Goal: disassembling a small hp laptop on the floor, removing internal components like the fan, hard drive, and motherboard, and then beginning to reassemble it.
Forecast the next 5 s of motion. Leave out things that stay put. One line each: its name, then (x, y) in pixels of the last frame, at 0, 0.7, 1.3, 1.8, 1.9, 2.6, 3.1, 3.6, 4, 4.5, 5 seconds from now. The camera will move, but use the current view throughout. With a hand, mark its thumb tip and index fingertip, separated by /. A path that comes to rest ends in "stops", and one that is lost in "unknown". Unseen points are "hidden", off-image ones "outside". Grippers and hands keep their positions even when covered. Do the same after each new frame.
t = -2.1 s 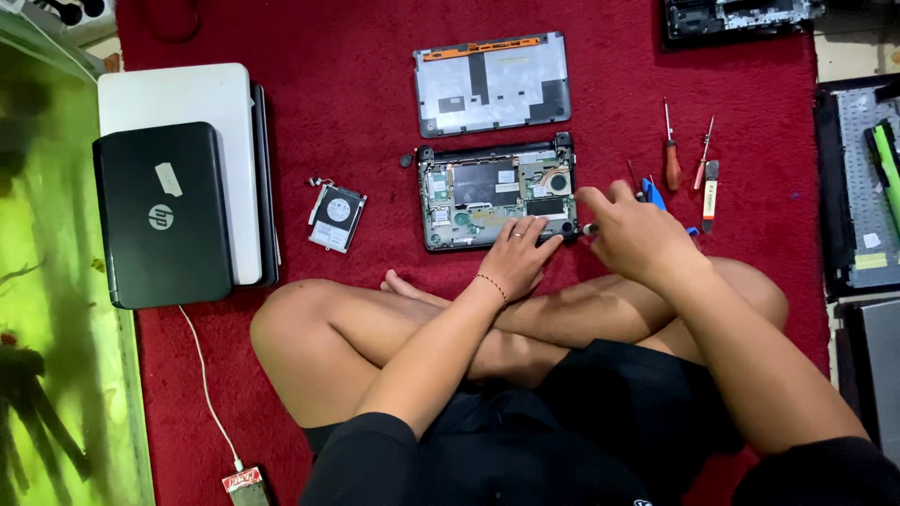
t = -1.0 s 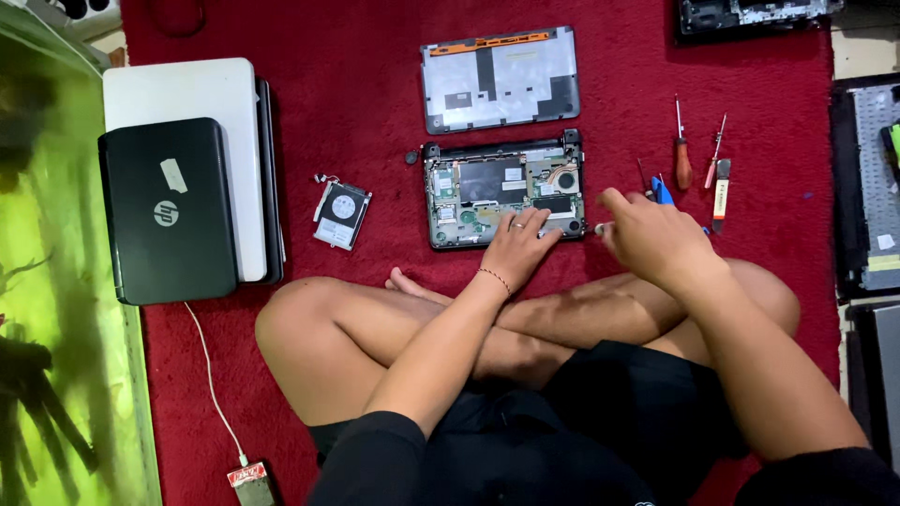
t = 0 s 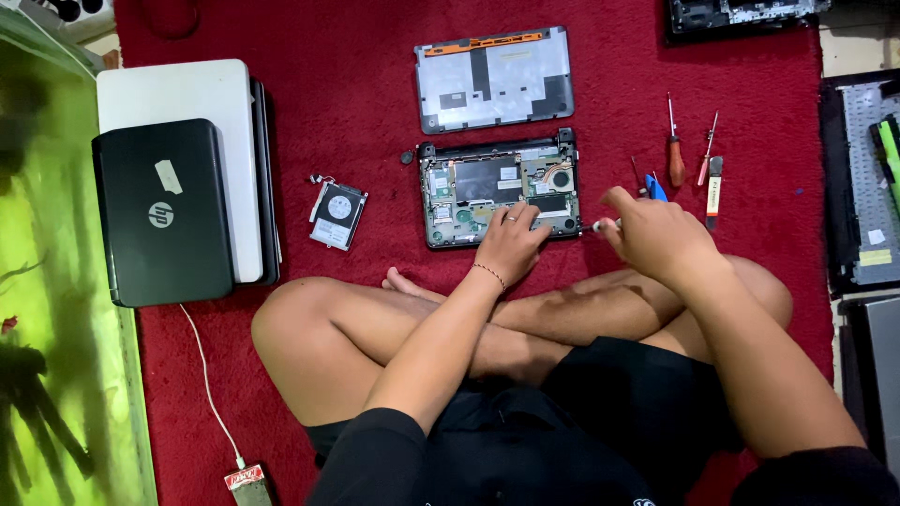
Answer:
silver and black precision screwdriver: (603, 226) (619, 223) (622, 197) (614, 223) (613, 225) (587, 229) (633, 137) (599, 173) stops
left hand: (536, 244)/(543, 230) (551, 241)/(554, 224) (502, 204)/(504, 199) (495, 222)/(499, 204) (487, 219)/(493, 204) (497, 256)/(496, 256) (449, 220)/(446, 220) (390, 201)/(390, 204) (400, 194)/(401, 197) (427, 226)/(423, 219) (429, 220)/(425, 211)
right hand: (608, 229)/(609, 202) (622, 229)/(631, 216) (634, 192)/(640, 194) (619, 224)/(627, 214) (618, 226)/(627, 217) (580, 233)/(588, 222) (655, 159)/(653, 150) (599, 207)/(594, 193) (573, 211)/(577, 192) (551, 226)/(555, 206) (512, 234)/(512, 220)

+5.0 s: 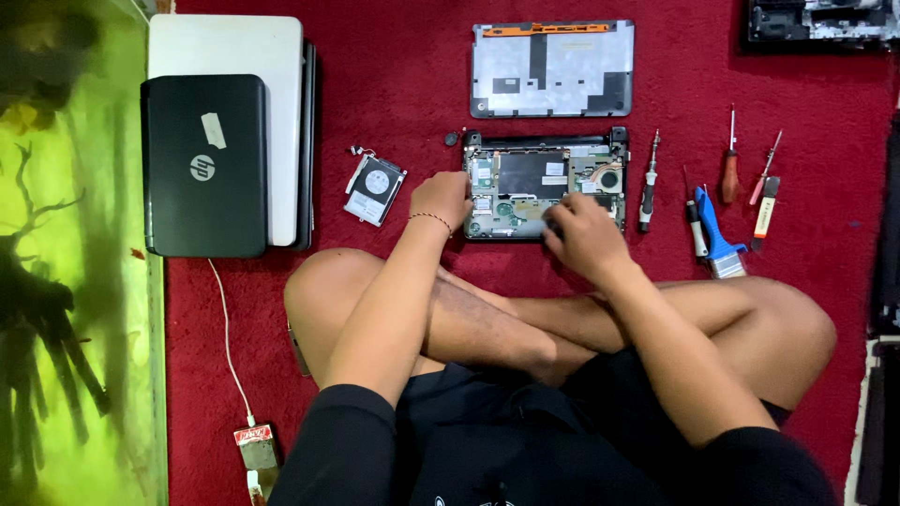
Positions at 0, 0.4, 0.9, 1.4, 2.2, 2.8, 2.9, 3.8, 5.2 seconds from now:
small black HP laptop: (544, 186) (544, 186) (544, 186) (544, 186) (544, 186) (544, 186) (544, 186) (544, 186) (637, 129)
left hand: (468, 204)/(464, 195) (473, 202)/(471, 200) (472, 188)/(467, 183) (465, 199)/(469, 190) (475, 186)/(474, 188) (476, 189)/(476, 190) (474, 185)/(473, 186) (453, 151)/(450, 120) (518, 171)/(481, 119)
right hand: (550, 229)/(551, 215) (500, 228)/(500, 211) (500, 230)/(495, 208) (498, 230)/(490, 198) (500, 232)/(495, 198) (500, 230)/(495, 199) (500, 230)/(495, 198) (461, 122)/(466, 119) (703, 167)/(724, 140)

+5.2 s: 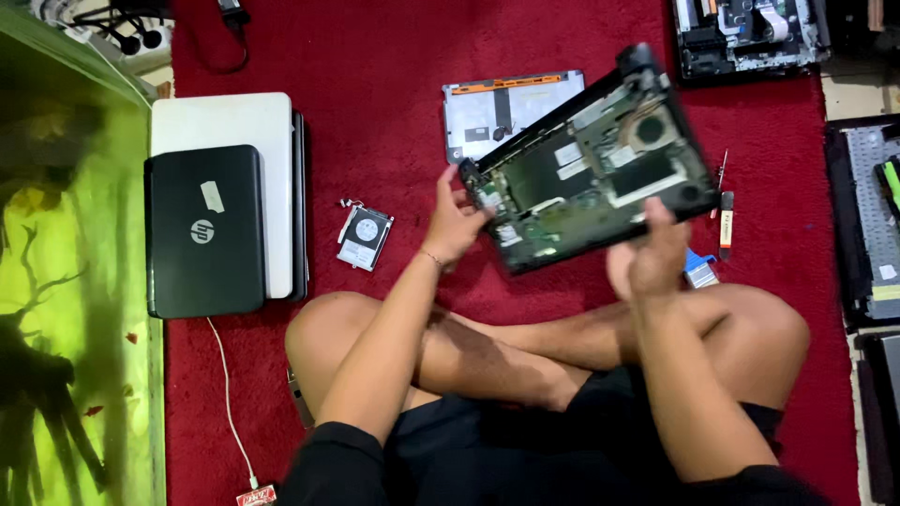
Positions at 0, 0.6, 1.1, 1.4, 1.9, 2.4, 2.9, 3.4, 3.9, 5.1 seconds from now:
small black HP laptop: (588, 169) (510, 195) (517, 226) (521, 230) (523, 241) (516, 239) (513, 247) (512, 228) (513, 217) (508, 212)
left hand: (492, 213)/(454, 170) (388, 191)/(366, 158) (443, 212)/(453, 208) (440, 213)/(443, 206) (442, 181)/(443, 179) (445, 143)/(438, 151) (459, 247)/(430, 231) (470, 258)/(442, 260) (465, 270)/(449, 223) (672, 288)/(670, 274)
right hand: (649, 196)/(663, 171) (504, 204)/(504, 172) (507, 237)/(499, 211) (510, 249)/(503, 219) (509, 294)/(512, 282) (513, 320)/(514, 312) (557, 268)/(567, 258) (565, 239)/(582, 221) (560, 228)/(589, 203) (711, 235)/(716, 230)

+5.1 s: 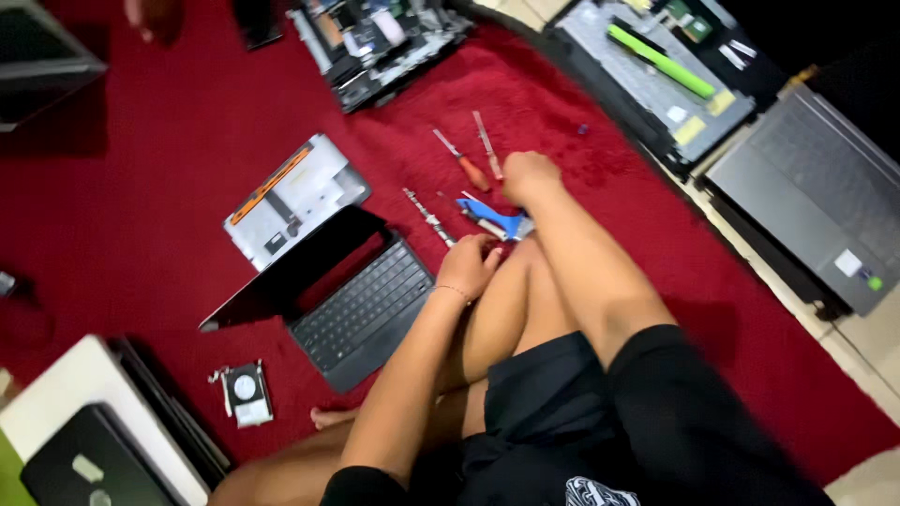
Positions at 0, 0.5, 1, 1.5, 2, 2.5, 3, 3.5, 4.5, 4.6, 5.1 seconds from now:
small black HP laptop: (335, 288) (335, 288) (335, 288) (335, 288) (332, 307) stops
left hand: (502, 251)/(497, 237) (530, 234)/(530, 244) (508, 233)/(519, 236) (498, 255)/(499, 262) (325, 374)/(309, 367) (324, 353)/(302, 327) (326, 341)/(315, 324) (315, 337)/(303, 322) (303, 333)/(302, 324) (304, 334)/(301, 324) (287, 341)/(293, 334)
right hand: (507, 182)/(512, 172) (475, 164)/(485, 167) (471, 185)/(475, 176) (481, 191)/(481, 179) (380, 262)/(378, 256) (316, 320)/(329, 308) (332, 316)/(320, 306) (321, 315)/(306, 310) (304, 316)/(299, 314) (299, 319)/(294, 317) (309, 315)/(309, 310)

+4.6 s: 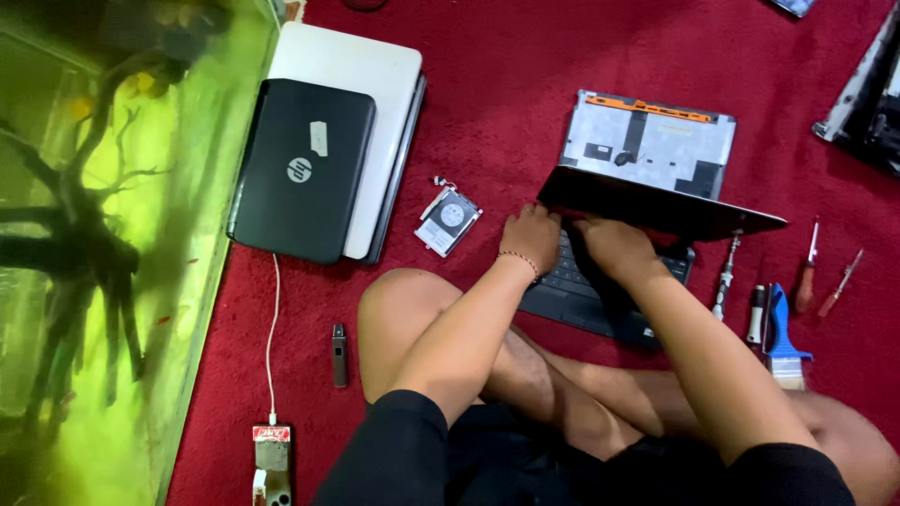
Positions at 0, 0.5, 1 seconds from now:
left hand: (554, 239)/(553, 228) (536, 227)/(539, 226) (538, 232)/(539, 222)
right hand: (586, 232)/(571, 223) (585, 235)/(585, 232) (584, 239)/(585, 239)

